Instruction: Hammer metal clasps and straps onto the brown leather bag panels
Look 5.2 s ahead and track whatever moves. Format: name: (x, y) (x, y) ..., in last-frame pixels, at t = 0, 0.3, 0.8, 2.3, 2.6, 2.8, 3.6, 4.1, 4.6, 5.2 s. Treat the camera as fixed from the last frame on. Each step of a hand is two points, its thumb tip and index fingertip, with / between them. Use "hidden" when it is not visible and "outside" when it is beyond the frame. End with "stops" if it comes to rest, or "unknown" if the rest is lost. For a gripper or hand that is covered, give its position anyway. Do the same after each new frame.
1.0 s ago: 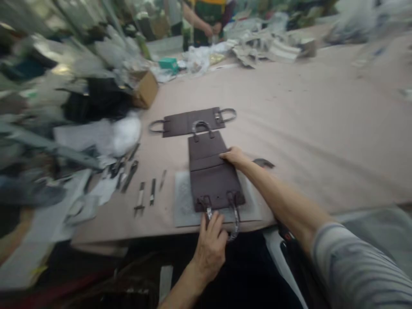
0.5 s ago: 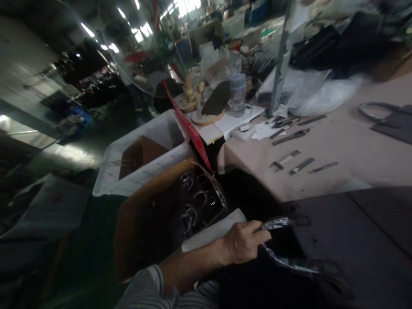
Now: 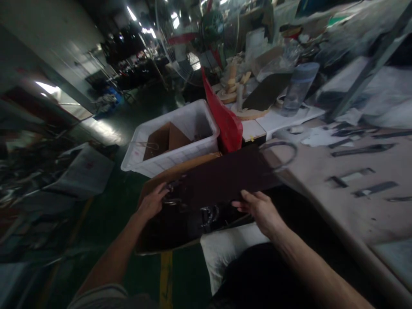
brown leather bag panel: (222, 179) (183, 187) hidden hidden hidden hidden hidden hidden hidden hidden
silver two-pronged punch: (351, 179) (351, 179) (351, 179) (351, 179) (351, 179) (351, 179) (351, 179) (351, 179) (386, 202) outside
left hand: (160, 200)/(170, 192) (153, 212)/(158, 205) (285, 211)/(293, 209) unknown
right hand: (242, 194)/(245, 197) (234, 213)/(237, 219) outside unknown

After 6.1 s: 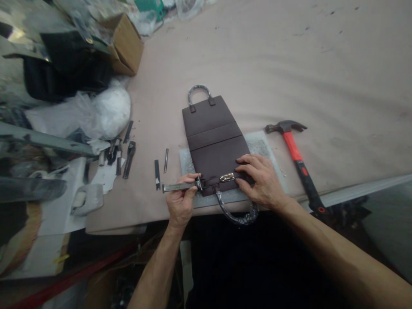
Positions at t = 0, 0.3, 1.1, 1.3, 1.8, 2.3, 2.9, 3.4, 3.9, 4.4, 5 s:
red and black claw hammer: (298, 162) (298, 162) (298, 162) (298, 162) (298, 162) (298, 162) (298, 162) (307, 162) (265, 217) (291, 171) (310, 163)
silver two-pronged punch: (182, 186) (185, 191) (188, 196) (187, 196) (192, 190) (197, 187) (201, 181) (200, 180) (204, 184) (203, 179) (203, 182)
left hand: (196, 186)/(194, 183) (200, 188)/(198, 185) (199, 191)/(200, 188) (198, 191)/(200, 188) (202, 186)/(204, 184) (205, 185)/(207, 184) (207, 184)/(210, 182) (205, 184)/(208, 181) (208, 184)/(212, 180) (206, 184)/(210, 181) (209, 186)/(209, 177)
right hand: (238, 178)/(236, 172) (238, 178)/(236, 172) (238, 178)/(237, 172) (238, 178)/(237, 172) (239, 178)/(237, 171) (239, 179)/(238, 173) (279, 165)/(279, 156) (293, 157)/(296, 158) (265, 230)/(280, 236) (284, 185)/(296, 192) (263, 173)/(260, 157)

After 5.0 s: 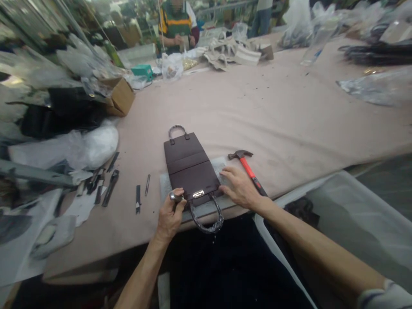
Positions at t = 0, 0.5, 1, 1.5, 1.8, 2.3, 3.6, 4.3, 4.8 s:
red and black claw hammer: (252, 176) (252, 176) (252, 176) (252, 176) (252, 176) (254, 176) (262, 183) (253, 176) (253, 176)
silver two-pronged punch: (177, 197) (162, 196) (206, 186) (205, 186) (207, 187) (207, 188) (213, 183) (213, 183) (131, 179)
left hand: (182, 200)/(182, 193) (175, 195)/(174, 193) (214, 188)/(212, 184) (213, 188)/(212, 185) (213, 188)/(213, 185) (212, 188)/(212, 186) (214, 188)/(217, 186) (215, 188)/(217, 185) (144, 183)/(142, 188)
right hand: (221, 186)/(219, 174) (214, 194)/(209, 183) (227, 196)/(217, 195) (228, 195)/(219, 195) (228, 195)/(220, 195) (251, 179)/(250, 176) (266, 183)/(275, 193) (229, 181)/(225, 171) (217, 191)/(210, 180)

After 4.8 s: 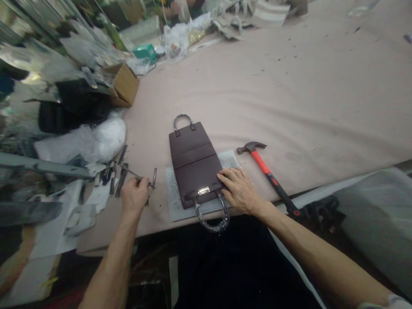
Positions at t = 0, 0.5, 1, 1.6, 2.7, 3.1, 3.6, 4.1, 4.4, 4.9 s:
silver two-pronged punch: (136, 175) (131, 192) stops
dark flat notched punch: (146, 191) (146, 191) (146, 191) (146, 191) (143, 189) (163, 183) (182, 193) (188, 194) stops
left hand: (149, 178)/(148, 182) (184, 196)/(186, 194) (191, 198)/(196, 197) (185, 206)/(195, 203) (150, 193)/(144, 195) (168, 186)/(165, 182) (189, 193)/(186, 190) (194, 194)/(192, 191) stops
right hand: (224, 188)/(216, 176) (222, 186)/(216, 185) (216, 189)/(215, 190) (221, 193)/(217, 197) (215, 190)/(216, 194) stops

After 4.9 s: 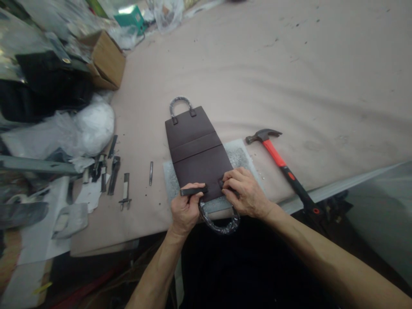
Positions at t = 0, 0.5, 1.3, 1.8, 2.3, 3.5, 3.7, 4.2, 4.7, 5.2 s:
red and black claw hammer: (282, 167) (282, 167) (282, 169) (305, 231) (284, 163) stops
dark flat notched punch: (193, 191) (196, 190) (199, 193) (200, 191) (199, 194) (198, 186) (199, 184) (205, 187) stops
left hand: (199, 190)/(200, 188) (200, 189)/(203, 186) (205, 190)/(207, 186) (205, 190)/(208, 186) (205, 192)/(206, 184) (202, 187)/(204, 184) (203, 186)/(205, 184) (207, 189)/(210, 186) stops
right hand: (224, 188)/(226, 191) (225, 189)/(225, 189) (274, 171)/(274, 179) (276, 239)/(280, 239) (277, 162)/(277, 168) (221, 190)/(217, 178) stops

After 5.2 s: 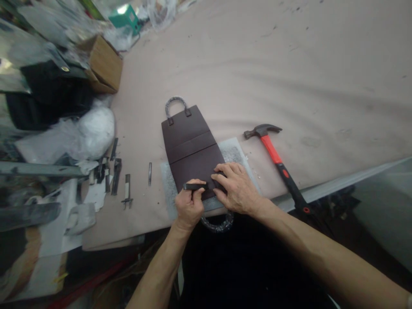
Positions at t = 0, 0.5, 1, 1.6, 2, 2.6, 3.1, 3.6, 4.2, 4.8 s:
red and black claw hammer: (279, 164) (280, 165) (274, 169) (253, 200) (260, 209) (271, 164) stops
dark flat notched punch: (195, 186) (198, 185) (198, 181) (202, 183) (204, 184) (201, 185) (198, 182) (168, 185) (192, 186) (194, 185)
left hand: (200, 187)/(203, 184) (202, 186)/(204, 184) (202, 186)/(204, 183) (204, 187)/(207, 183) (205, 187)/(207, 184) (205, 188)/(207, 178) (202, 184)/(204, 183) (172, 184)/(174, 180) (195, 186)/(198, 182) (198, 186)/(201, 183)
right hand: (215, 189)/(211, 179) (272, 171)/(275, 163) (264, 162)/(265, 166) (250, 205)/(265, 211) (249, 219)/(266, 221) (263, 164)/(269, 178) (214, 190)/(210, 172) stops

